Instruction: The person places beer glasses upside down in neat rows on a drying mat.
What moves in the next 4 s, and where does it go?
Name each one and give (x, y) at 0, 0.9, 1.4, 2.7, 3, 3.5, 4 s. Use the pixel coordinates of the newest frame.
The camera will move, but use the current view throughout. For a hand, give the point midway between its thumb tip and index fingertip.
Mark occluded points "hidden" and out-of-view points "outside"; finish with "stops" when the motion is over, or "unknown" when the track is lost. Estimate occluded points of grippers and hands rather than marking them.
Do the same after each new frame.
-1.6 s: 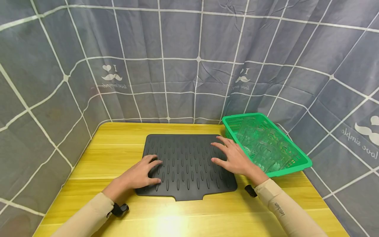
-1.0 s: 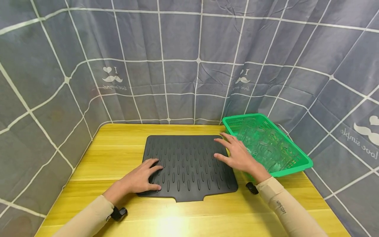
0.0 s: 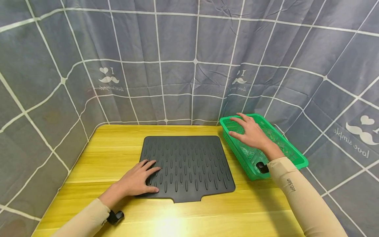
right hand: (228, 126) (238, 111) (240, 112) (239, 121) (239, 122) (240, 122) (241, 118)

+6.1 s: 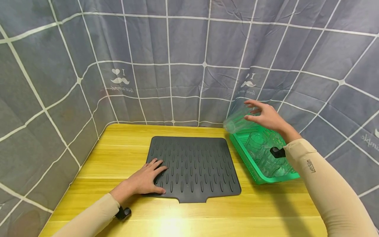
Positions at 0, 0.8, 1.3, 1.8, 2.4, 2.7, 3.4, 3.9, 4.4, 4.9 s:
clear glass beer mug: (239, 120) (228, 128) (220, 135) (216, 140) (210, 146) (207, 148) (201, 151) (198, 154) (194, 156) (193, 157)
right hand: (242, 110) (234, 118) (229, 124) (227, 129) (222, 136) (219, 138) (213, 143) (210, 146) (207, 149) (206, 150)

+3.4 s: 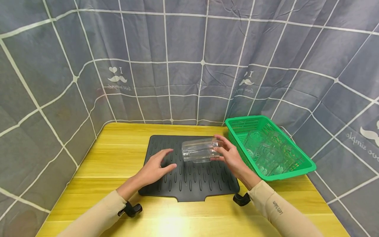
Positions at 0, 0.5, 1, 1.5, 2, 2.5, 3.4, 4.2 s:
clear glass beer mug: (200, 150) (197, 153) (194, 154) (193, 155) (193, 156) (190, 155) (177, 151) (169, 145)
left hand: (173, 158) (177, 154) (180, 153) (179, 155) (179, 154) (177, 152) (165, 148) (160, 139)
right hand: (213, 142) (209, 144) (206, 147) (205, 149) (204, 149) (203, 147) (213, 142) (228, 136)

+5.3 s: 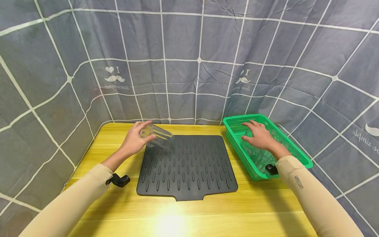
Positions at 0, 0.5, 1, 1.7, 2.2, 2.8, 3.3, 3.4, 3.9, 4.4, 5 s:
left hand: (152, 128) (152, 126) (154, 124) (157, 125) (160, 124) (163, 123) (164, 124) (164, 124) (164, 124) (164, 127) (166, 135)

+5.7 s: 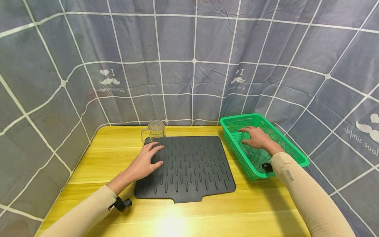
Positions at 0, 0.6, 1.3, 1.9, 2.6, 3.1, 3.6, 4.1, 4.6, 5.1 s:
clear glass beer mug: (250, 140) (250, 140) (248, 137) (244, 132) (240, 120) (235, 120) (228, 122) (223, 126) (218, 129) (213, 133)
left hand: (162, 155) (162, 167) (163, 175) stops
right hand: (238, 137) (239, 136) (241, 131) (241, 122) (239, 111) (236, 110) (231, 113) (227, 115) (224, 119) (218, 123)

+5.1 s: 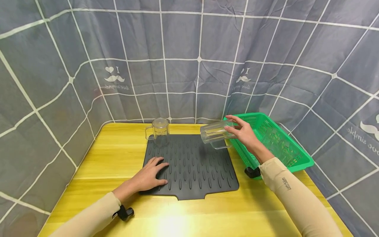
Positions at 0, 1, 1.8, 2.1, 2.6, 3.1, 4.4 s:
clear glass beer mug: (217, 132) (210, 139) (205, 143) (203, 144) (200, 145) (197, 147) (193, 148)
right hand: (223, 122) (217, 127) (212, 131) (210, 132) (207, 135) (204, 137) (201, 139)

